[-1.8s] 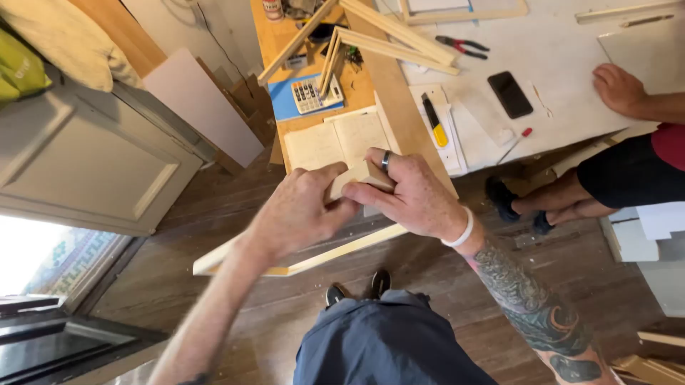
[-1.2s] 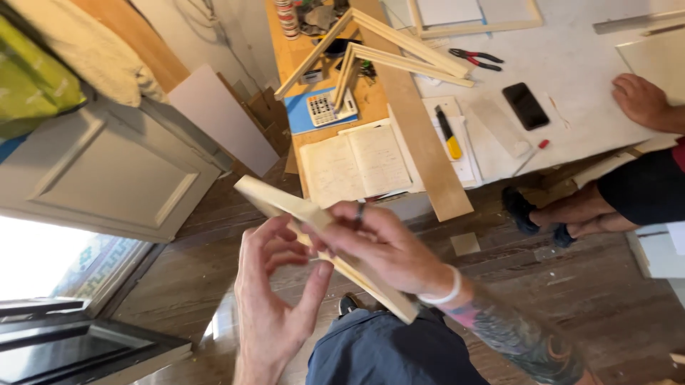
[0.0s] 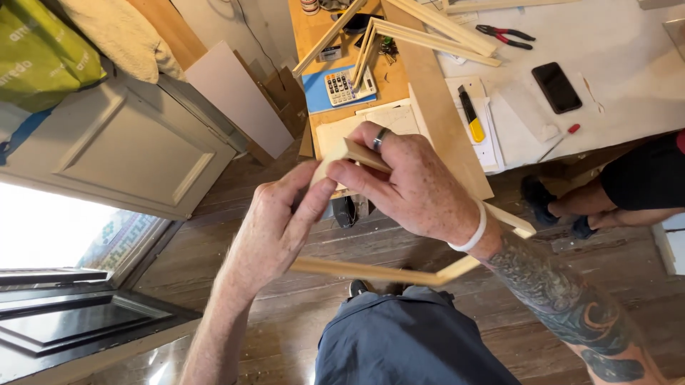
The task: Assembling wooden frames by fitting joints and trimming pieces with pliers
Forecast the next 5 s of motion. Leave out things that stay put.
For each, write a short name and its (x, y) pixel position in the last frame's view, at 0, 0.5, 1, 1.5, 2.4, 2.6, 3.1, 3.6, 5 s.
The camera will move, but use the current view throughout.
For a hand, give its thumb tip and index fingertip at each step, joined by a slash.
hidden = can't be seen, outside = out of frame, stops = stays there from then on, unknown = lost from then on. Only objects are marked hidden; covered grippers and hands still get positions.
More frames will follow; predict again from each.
rectangular pale wooden frame: (348, 155) (352, 158) (353, 165) (374, 135) (371, 136) (367, 138) (360, 146) (376, 157) (376, 164)
left hand: (331, 183)/(326, 205) (341, 187)/(334, 202) (352, 206)/(349, 209) (368, 155)/(360, 153) (360, 119)/(348, 162) (360, 123)/(355, 153) (359, 151)/(351, 166) (364, 178)/(367, 178) (366, 181)/(361, 200)
right hand: (332, 169)/(364, 168) (341, 175)/(376, 169) (347, 185)/(379, 182) (365, 150)/(380, 155) (360, 148)/(388, 152) (358, 141)/(375, 154) (348, 153)/(364, 160) (366, 162)/(391, 171) (386, 170)/(394, 178)

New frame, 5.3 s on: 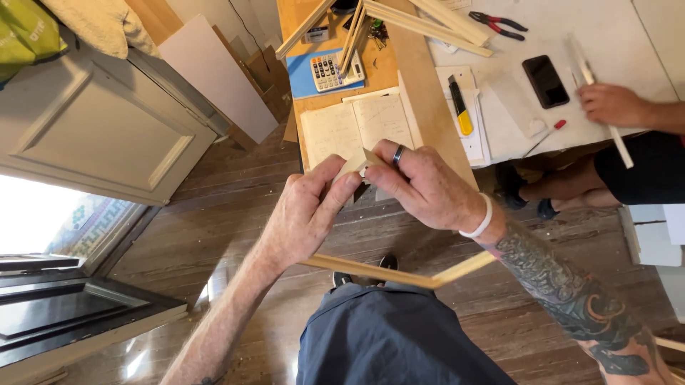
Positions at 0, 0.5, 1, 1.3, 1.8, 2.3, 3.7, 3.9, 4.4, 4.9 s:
left hand: (351, 177)/(347, 197) (348, 176)/(343, 196) (352, 176)/(346, 197) (352, 175)/(346, 195) (357, 173)/(350, 193) (356, 176)/(359, 192) (365, 171)/(367, 183) (363, 169)/(363, 181) stops
right hand: (369, 164)/(383, 181) (367, 164)/(380, 176) (368, 161)/(382, 174) (367, 165)/(385, 182) (368, 166)/(385, 184) (374, 167)/(390, 183) (381, 157)/(399, 173) stops

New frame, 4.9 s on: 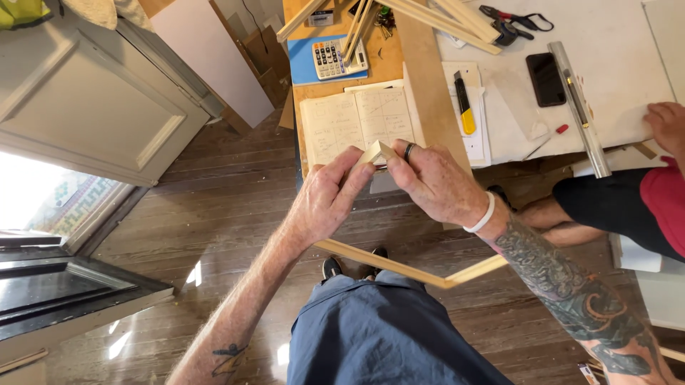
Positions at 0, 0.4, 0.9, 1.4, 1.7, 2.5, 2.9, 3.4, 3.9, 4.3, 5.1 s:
rectangular pale wooden frame: (376, 152) (375, 151) (374, 160) (345, 206) (304, 242) outside outside outside (13, 382) outside (80, 338)
left hand: (370, 167)/(368, 177) (370, 165)/(369, 175) (363, 172)/(360, 184) (334, 217)/(338, 223) (293, 253)/(296, 256) outside outside outside outside outside (102, 332)/(117, 330)
right hand: (390, 151)/(400, 174) (390, 154)/(400, 176) (385, 156)/(389, 177) (359, 208)/(356, 212) (310, 249)/(321, 254) outside outside outside outside outside (45, 378)/(80, 369)

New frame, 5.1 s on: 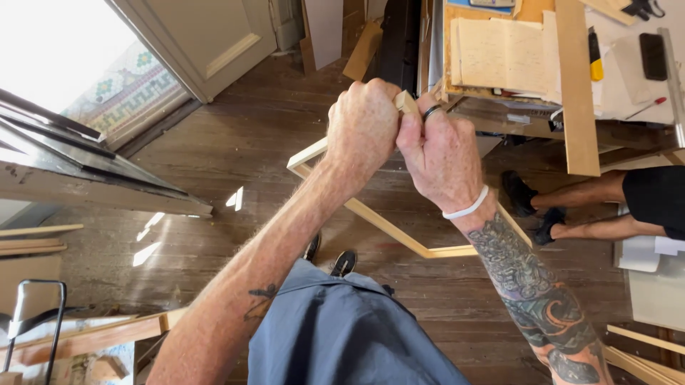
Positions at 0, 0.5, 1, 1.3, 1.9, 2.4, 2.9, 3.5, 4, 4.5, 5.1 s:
left hand: (401, 114)/(400, 120) (395, 118)/(396, 120) (402, 117)/(394, 127) (404, 93)/(390, 125) (403, 89)/(386, 128) (402, 91)/(389, 128) (403, 92)/(387, 126) (401, 91)/(387, 127) (401, 93)/(389, 127) (402, 95)/(390, 125) (403, 86)/(390, 122)
right hand: (408, 113)/(413, 124) (413, 115)/(413, 136) (411, 117)/(409, 140) (407, 119)/(412, 138) (408, 117)/(404, 138) (405, 121)/(409, 132) (403, 121)/(411, 135) (409, 120)/(411, 141) (410, 118)/(413, 139) stops

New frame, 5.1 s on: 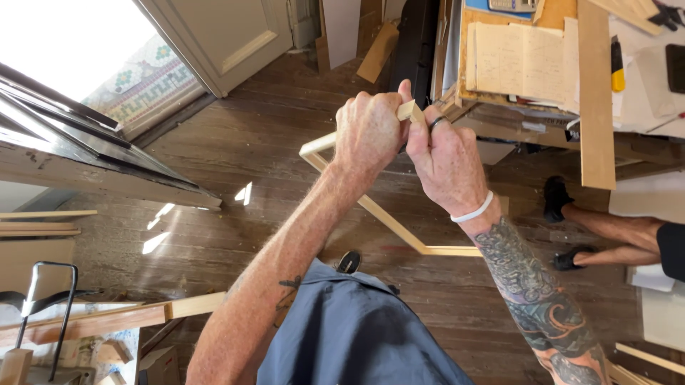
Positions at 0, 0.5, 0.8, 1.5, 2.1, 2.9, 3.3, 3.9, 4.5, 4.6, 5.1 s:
rectangular pale wooden frame: (410, 111) (397, 125) (393, 127) (395, 127) (397, 126) (397, 127) (435, 97) (491, 58) (403, 164) (404, 165) (379, 163)
left hand: (413, 90)/(399, 125) (395, 100)/(384, 142) (382, 129)/(381, 137) (392, 117)/(384, 136) (394, 105)/(385, 133) (404, 122)/(379, 137) (427, 115)/(432, 91) (348, 179)/(342, 136) (383, 182)/(391, 169) (384, 183)/(392, 173) (393, 187)/(401, 174)
right hand: (418, 122)/(422, 141) (402, 129)/(409, 145) (395, 136)/(407, 149) (405, 136)/(406, 153) (408, 133)/(409, 154) (411, 147)/(412, 158) (463, 119)/(441, 120) (546, 83)/(509, 98) (520, 38)/(570, 91) (527, 56)/(520, 83) (558, 130)/(568, 56)

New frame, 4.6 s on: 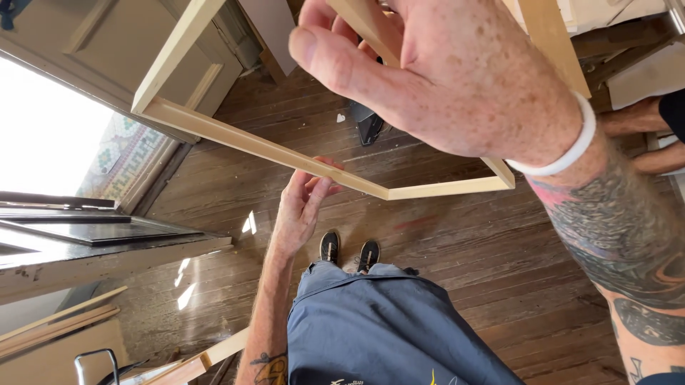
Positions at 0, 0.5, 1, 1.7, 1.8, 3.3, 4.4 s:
rectangular pale wooden frame: (310, 165) (311, 164) (308, 167) (341, 178) (343, 177) (428, 120) (432, 132)
left hand: (325, 180)/(332, 166) (331, 182)/(337, 166) (320, 182)/(325, 164) (312, 172)/(316, 154) (309, 172)/(314, 156) (421, 141)/(382, 143) (422, 154)/(376, 154)
right hand: (306, 42)/(326, 66) (408, 88)/(389, 11) outside/(626, 57) (437, 201)/(435, 171) (440, 193)/(437, 160) (442, 136)/(427, 106) (440, 148)/(444, 146)

